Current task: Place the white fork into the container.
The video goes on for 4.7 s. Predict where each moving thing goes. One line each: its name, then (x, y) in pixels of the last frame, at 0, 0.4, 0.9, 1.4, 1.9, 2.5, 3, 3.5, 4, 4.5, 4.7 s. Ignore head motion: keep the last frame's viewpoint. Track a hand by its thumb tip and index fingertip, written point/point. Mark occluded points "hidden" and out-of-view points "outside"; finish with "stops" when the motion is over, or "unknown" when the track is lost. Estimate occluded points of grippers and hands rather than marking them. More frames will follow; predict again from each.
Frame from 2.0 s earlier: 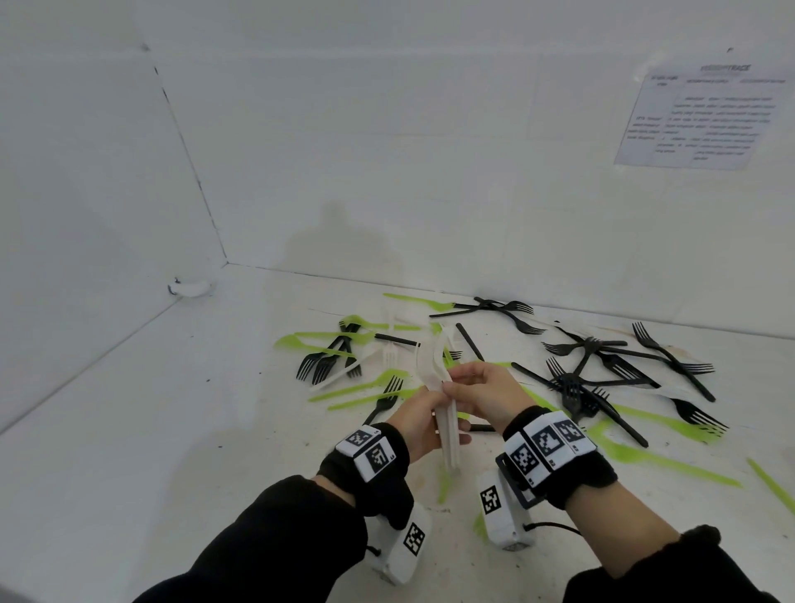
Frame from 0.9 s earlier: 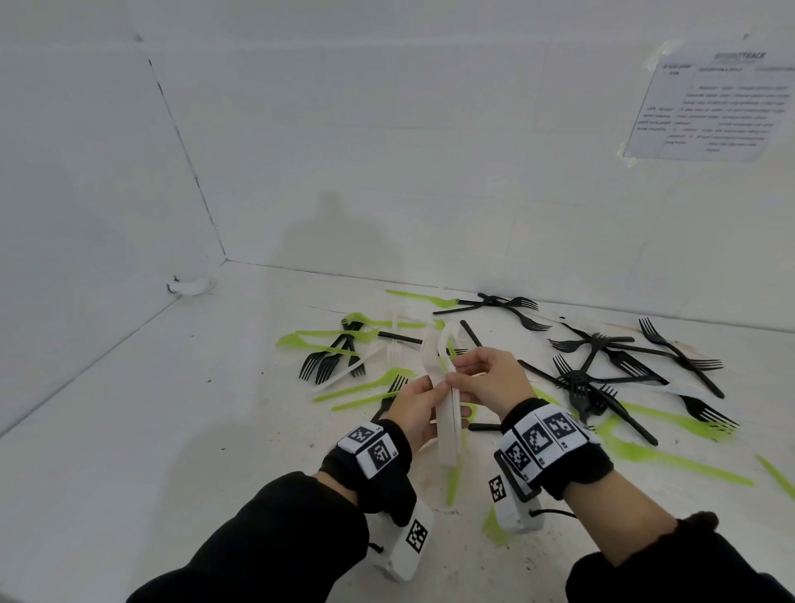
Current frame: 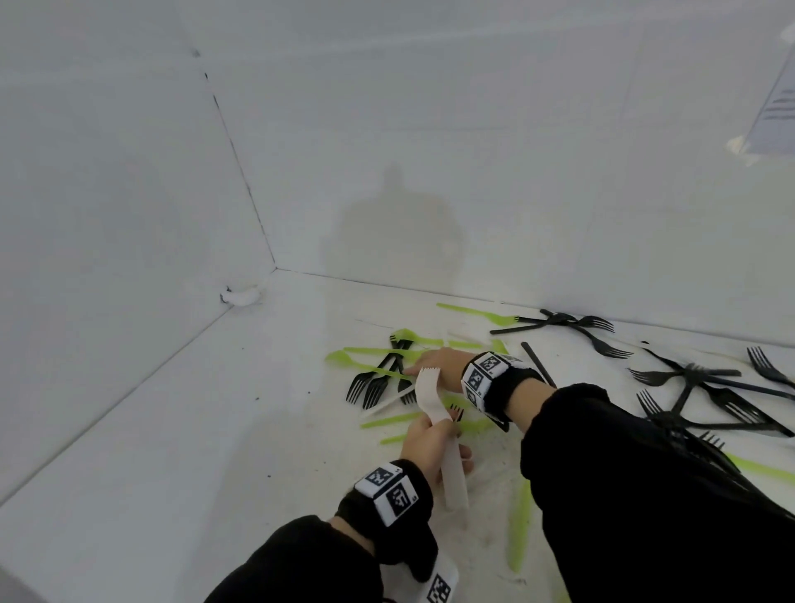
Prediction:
bunch of white plastic forks: (445, 435) (461, 444) (448, 431) (452, 430) (458, 435) (520, 443) (584, 467) (619, 485) (602, 476) (544, 451) (531, 448)
white plastic fork: (395, 398) (458, 352) (471, 378) (462, 345) (497, 371) (559, 418) (682, 455) (696, 515) hidden hidden hidden
left hand: (452, 431)/(455, 422) (469, 427)/(475, 415) (458, 421)/(460, 409) (462, 421)/(466, 407) (464, 423)/(471, 412) (528, 419)/(541, 418) (591, 443)/(608, 448) (635, 467)/(643, 471) (618, 465)/(624, 461) (560, 440)/(562, 434) (547, 436)/(549, 432)
right hand: (428, 375)/(409, 368) (475, 340)/(468, 341) (485, 364)/(472, 371) (490, 347)/(469, 337) (463, 348)/(465, 325) (517, 398)/(533, 394) (616, 407)/(626, 411) (631, 438)/(621, 457) (612, 455)/(622, 462) (580, 387)/(548, 376) (544, 397)/(519, 383)

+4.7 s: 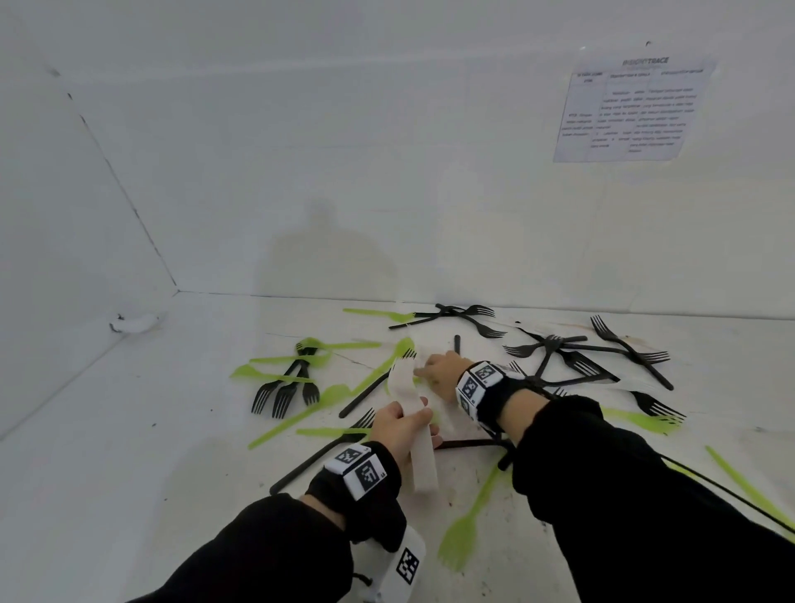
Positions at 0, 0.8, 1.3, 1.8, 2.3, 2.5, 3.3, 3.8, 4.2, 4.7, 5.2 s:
bunch of white plastic forks: (416, 424) (410, 423) (415, 414) (428, 420) (461, 435) (457, 446) (480, 503) (493, 552) (474, 554) (435, 501) (392, 474)
white plastic fork: hidden hidden hidden (479, 331) (469, 414) (467, 425) (491, 482) hidden hidden hidden hidden
white plastic fork: hidden hidden hidden (515, 282) (494, 360) (490, 367) (516, 405) (512, 550) (479, 512) (443, 469) hidden
left hand: (429, 411)/(429, 408) (423, 409)/(422, 403) (426, 402)/(425, 396) (440, 403)/(438, 397) (474, 411)/(484, 417) (469, 423)/(479, 433) (500, 477)/(501, 485) (491, 528)/(495, 510) (465, 527)/(469, 507) (424, 480)/(444, 471) (399, 458)/(399, 449)
right hand: (433, 380)/(414, 372) (451, 326)/(455, 321) (432, 345)/(435, 343) (490, 287)/(497, 294) (474, 367)/(476, 372) (472, 379)/(475, 384) (485, 421)/(490, 407) (493, 512)/(488, 533) (477, 527)/(478, 519) (440, 474)/(436, 462) (424, 432)/(412, 426)

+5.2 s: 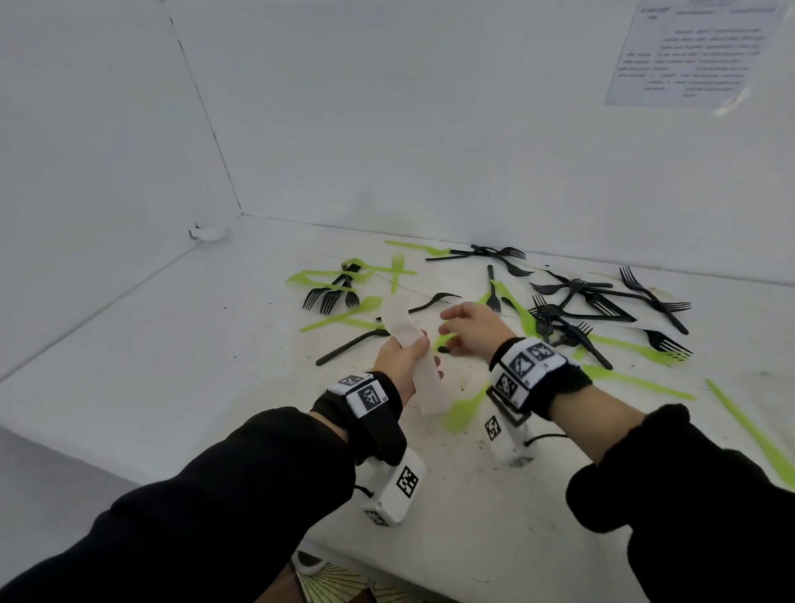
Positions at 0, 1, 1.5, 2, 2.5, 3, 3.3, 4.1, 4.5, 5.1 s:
bunch of white plastic forks: (417, 354) (421, 355) (450, 347) (478, 351) (486, 353) (506, 359) (518, 359) (543, 340) (546, 332) (538, 327)
white plastic forks: hidden (470, 327) (465, 340) (502, 363) (506, 365) (515, 340) hidden hidden hidden hidden
black plastic fork: hidden hidden hidden hidden hidden hidden hidden hidden (638, 287) (662, 305)
left hand: (425, 342)/(426, 337) (430, 343)/(434, 341) (454, 327)/(453, 321) (479, 328)/(480, 331) (494, 336)/(497, 337) (510, 342)/(515, 339) (529, 343)/(532, 338) (557, 326)/(551, 326) (559, 318)/(555, 317) (553, 319)/(547, 315)
right hand: (448, 326)/(439, 320) (455, 295)/(466, 309) (469, 325)/(470, 331) (506, 341)/(503, 348) (497, 337)/(505, 328) (516, 337)/(513, 325) (543, 339)/(524, 328) (610, 300)/(610, 302) (590, 291)/(585, 283) (626, 314)/(618, 307)

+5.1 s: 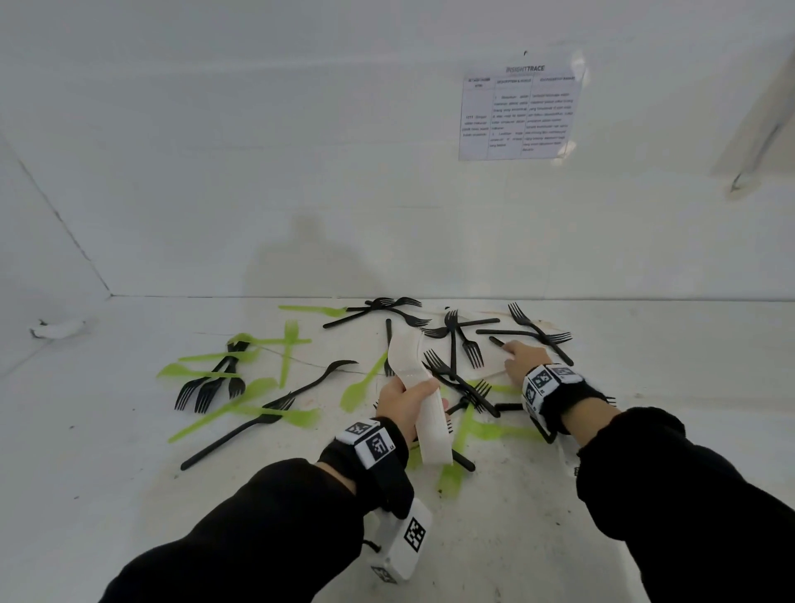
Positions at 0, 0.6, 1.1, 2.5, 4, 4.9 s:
bunch of white plastic forks: (425, 395) (423, 392) (420, 390) (415, 381) (541, 459) outside
white plastic fork: hidden (512, 344) (425, 366) hidden hidden hidden
left hand: (438, 383)/(432, 380) (434, 378)/(431, 376) (432, 371)/(427, 368) (430, 361)/(422, 359) (550, 437)/(550, 418) outside
right hand: (513, 358)/(507, 349) (504, 334)/(506, 332) (432, 378)/(429, 374) (457, 289)/(469, 284) (542, 412)/(552, 402) outside

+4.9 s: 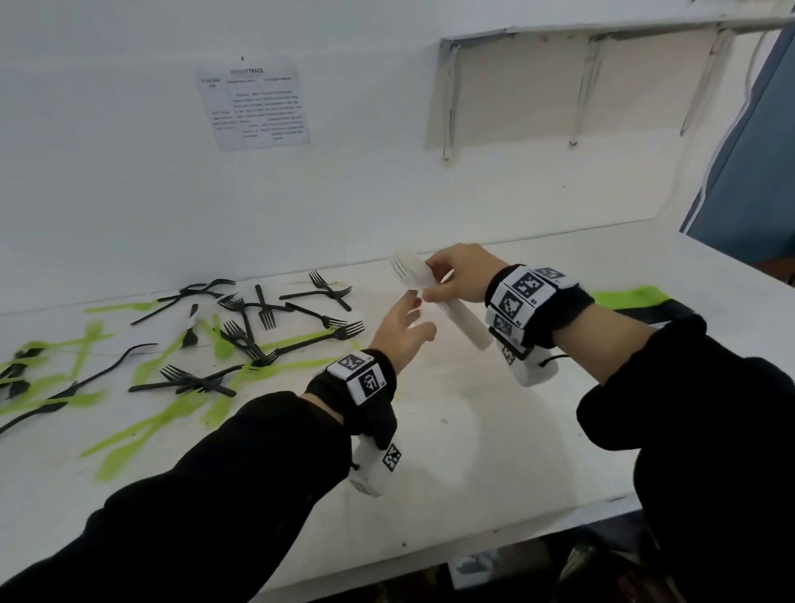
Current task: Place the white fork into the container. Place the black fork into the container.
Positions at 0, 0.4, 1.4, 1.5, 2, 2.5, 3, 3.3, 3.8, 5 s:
bunch of white plastic forks: (441, 298) (451, 332) (442, 341) (441, 340) (440, 340) (441, 349) stops
bunch of black plastic forks: hidden hidden hidden hidden hidden hidden (196, 380) (207, 381) (159, 346) (182, 343)
left hand: (442, 334)/(430, 296) (427, 370)/(377, 316) (428, 379)/(389, 318) (428, 378)/(388, 318) (428, 377)/(381, 320) (406, 353)/(382, 330) (183, 364)/(181, 378) (214, 371)/(192, 383) (153, 340)/(156, 353) (180, 341)/(196, 340)
right hand: (421, 297)/(422, 282) (449, 339)/(436, 330) (461, 351)/(444, 330) (460, 347)/(444, 329) (449, 344)/(433, 326) (398, 310)/(403, 310) (230, 320)/(250, 326) (242, 328)/(254, 329) (237, 359)/(237, 362) (183, 333)/(185, 343)

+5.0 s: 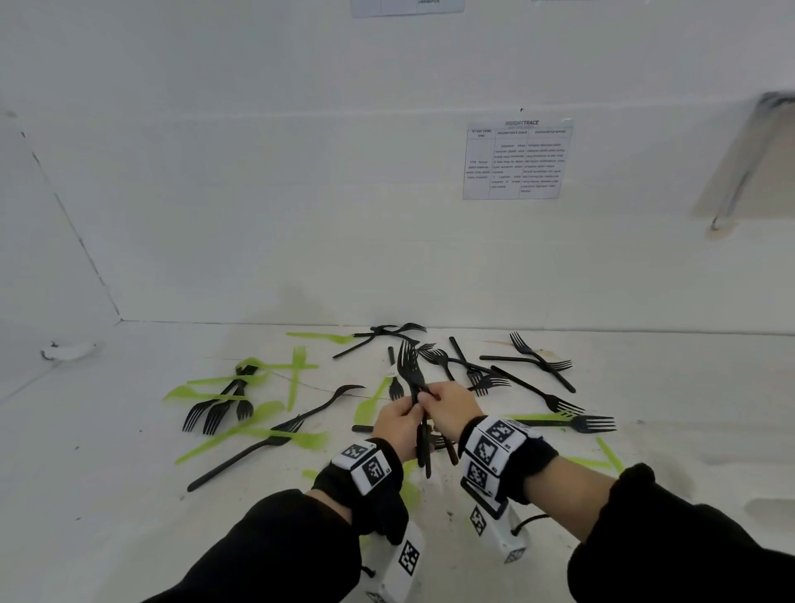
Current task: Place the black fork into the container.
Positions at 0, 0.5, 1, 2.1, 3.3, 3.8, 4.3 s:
bunch of black plastic forks: (419, 404) (369, 391) (396, 393) (394, 398) (451, 433) (453, 448) (443, 429)
black plastic fork: hidden hidden hidden (456, 399) (471, 414) (469, 449) hidden
left hand: (423, 403)/(437, 405) (369, 398)/(382, 394) (399, 399)/(410, 395) (395, 407)/(406, 402) (457, 429)/(473, 434) (466, 450)/(475, 449) (453, 431)/(460, 430)
right hand: (421, 392)/(415, 402) (421, 438)/(422, 421) (429, 415)/(457, 418) (483, 389)/(476, 390) (442, 384)/(440, 384) (456, 414)/(461, 435) (472, 402)/(464, 405)

